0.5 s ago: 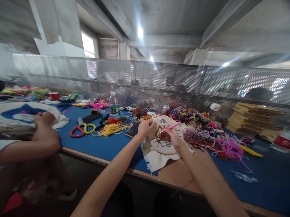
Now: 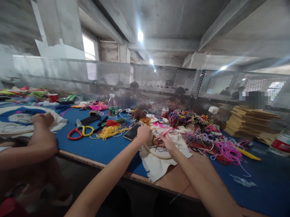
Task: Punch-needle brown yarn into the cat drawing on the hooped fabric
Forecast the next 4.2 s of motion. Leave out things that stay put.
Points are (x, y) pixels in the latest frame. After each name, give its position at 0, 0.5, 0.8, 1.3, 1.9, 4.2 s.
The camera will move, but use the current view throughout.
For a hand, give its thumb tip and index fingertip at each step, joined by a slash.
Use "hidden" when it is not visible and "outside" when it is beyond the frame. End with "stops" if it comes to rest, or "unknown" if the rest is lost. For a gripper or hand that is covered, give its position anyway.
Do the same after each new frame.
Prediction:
pink punch needle: (166, 133) (163, 130) (163, 130) (163, 129) (162, 128) (157, 130)
left hand: (154, 129)/(151, 132) (171, 123)/(170, 126) (168, 120)/(167, 122) (166, 119)/(166, 121) (163, 119)/(163, 119) (151, 120)/(152, 112)
right hand: (160, 133)/(160, 135) (157, 133)/(157, 132) (157, 133)/(158, 133) (157, 132)/(158, 134) (158, 132)/(158, 134) (154, 136)/(155, 138)

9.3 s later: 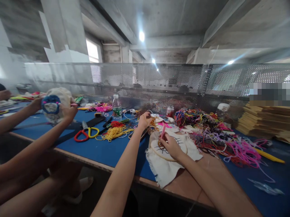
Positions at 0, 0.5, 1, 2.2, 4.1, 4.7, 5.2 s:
left hand: (150, 113)/(149, 112) (146, 121)/(145, 123) (150, 112)/(156, 118) (149, 113)/(156, 124) (156, 134)/(153, 135) unknown

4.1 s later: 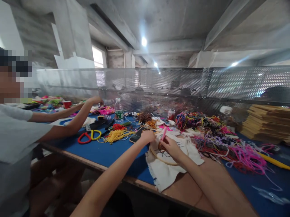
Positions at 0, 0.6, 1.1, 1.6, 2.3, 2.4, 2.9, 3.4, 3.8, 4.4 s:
wooden embroidery hoop with cat drawing on white fabric: (169, 151) (169, 151) (169, 149) (172, 146) (172, 141) stops
pink punch needle: (164, 134) (164, 135) (164, 137) (168, 136) (172, 135) (173, 135) (173, 133) (174, 133) (170, 137) (173, 134)
right hand: (160, 140)/(160, 142) (161, 140)/(161, 143) (160, 143)/(160, 144) (163, 141)/(163, 141) (165, 138)/(163, 139) (165, 138)/(163, 140) (165, 137)/(164, 138) (167, 137)/(165, 136) (165, 140)/(163, 140) (167, 137)/(165, 137)

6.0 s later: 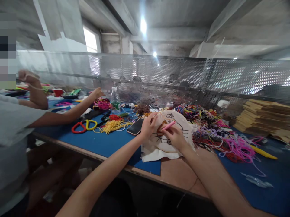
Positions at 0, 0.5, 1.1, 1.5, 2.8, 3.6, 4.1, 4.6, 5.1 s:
pink punch needle: (169, 126) (171, 124) (173, 124) (168, 127) (166, 129) (174, 123) (168, 126) (173, 123) (173, 123)
right hand: (163, 130)/(162, 130) (164, 128)/(162, 128) (166, 127)/(164, 128) (163, 131)/(161, 131) (163, 132)/(162, 132) (168, 126)/(166, 127) (163, 132)/(163, 132) (167, 127)/(165, 128) (168, 127)/(165, 127)

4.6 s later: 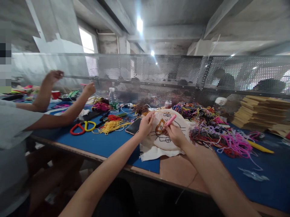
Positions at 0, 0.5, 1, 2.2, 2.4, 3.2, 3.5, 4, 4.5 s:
pink punch needle: (170, 121) (170, 121) (167, 127) (168, 121) (168, 121) (168, 121) stops

